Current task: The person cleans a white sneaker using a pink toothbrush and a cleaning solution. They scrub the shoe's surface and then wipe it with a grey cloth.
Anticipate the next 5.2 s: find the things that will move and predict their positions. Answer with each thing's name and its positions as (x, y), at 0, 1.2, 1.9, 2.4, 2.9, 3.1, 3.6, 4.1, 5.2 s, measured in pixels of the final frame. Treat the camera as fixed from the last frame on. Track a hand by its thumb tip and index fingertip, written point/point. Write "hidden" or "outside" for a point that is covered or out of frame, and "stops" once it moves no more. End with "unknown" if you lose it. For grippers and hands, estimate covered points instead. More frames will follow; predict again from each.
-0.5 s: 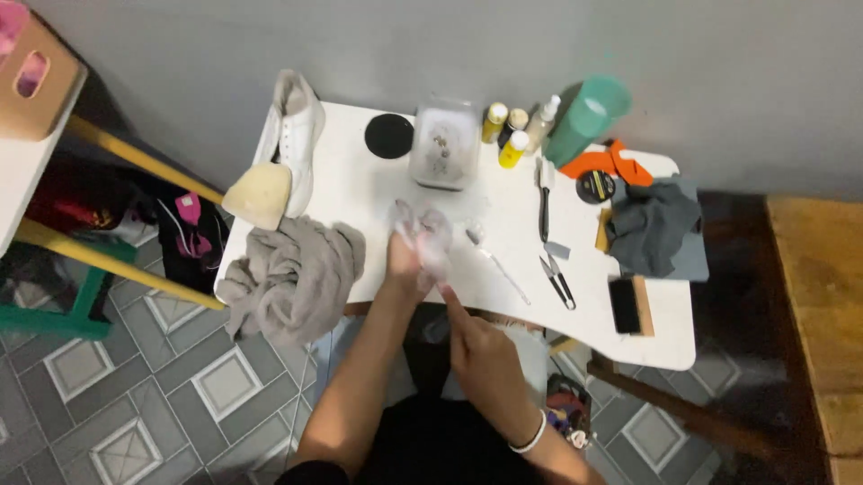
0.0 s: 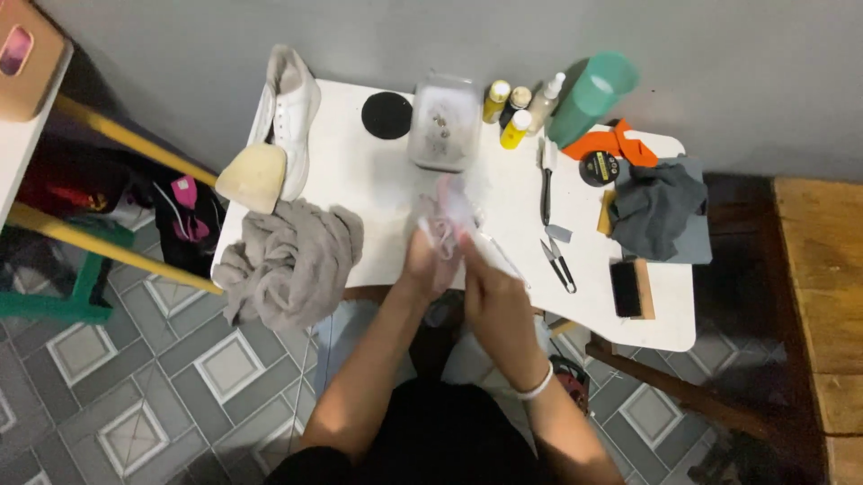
pink brush: (458, 226) (455, 248) (460, 253) (446, 237) (445, 246) (443, 260) (444, 273) (439, 263) (443, 260)
soapy white shoelaces: (437, 229) (422, 233) (409, 223) (418, 230) (427, 231) (420, 251) (417, 263) (408, 250) (414, 254)
left hand: (443, 225)/(437, 192) (412, 208)/(426, 207) (379, 190)/(428, 186) (409, 196)/(436, 193) (422, 212)/(442, 221) (428, 224)/(449, 227) (421, 241)/(437, 247) (417, 238)/(414, 216) (415, 240)/(419, 222)
right hand: (460, 277)/(452, 250) (467, 299)/(456, 264) (477, 299)/(470, 271) (463, 288)/(454, 260) (461, 292)/(451, 260) (463, 312)/(452, 281) (462, 319)/(452, 285) (461, 314)/(451, 280) (461, 308)/(451, 274)

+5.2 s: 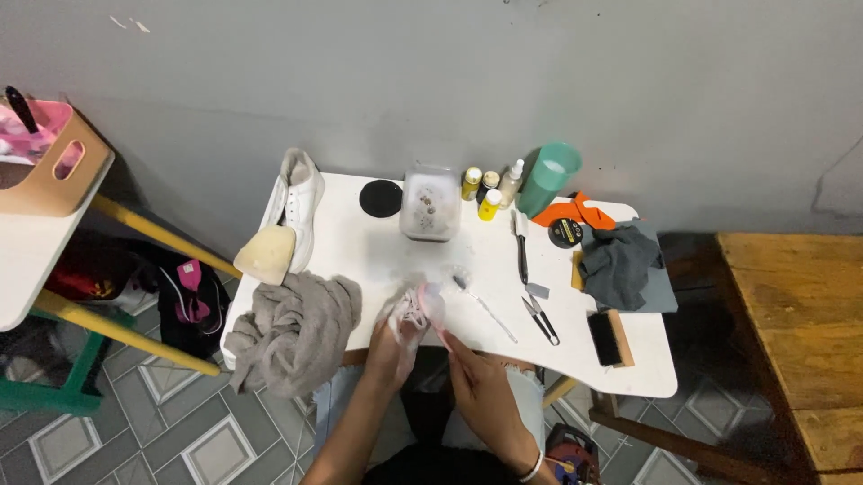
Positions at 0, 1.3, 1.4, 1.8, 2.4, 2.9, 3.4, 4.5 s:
pink brush: (433, 314) (435, 306) (435, 309) (444, 293) (429, 311) (431, 304) (436, 288) (432, 299)
soapy white shoelaces: (407, 313) (423, 298) (421, 301) (424, 297) (402, 277) (411, 277) (419, 273) (414, 278)
left hand: (408, 300)/(410, 284) (419, 281)/(425, 283) (419, 281)/(421, 285) (418, 280)/(432, 262) (383, 251)/(411, 253) (401, 250)/(418, 255) (411, 248)/(430, 252) (412, 258)/(427, 251)
right hand: (451, 356)/(441, 326) (452, 352)/(444, 318) (452, 361)/(445, 323) (459, 344)/(453, 309) (453, 347)/(443, 323) (451, 347)/(442, 318) stops

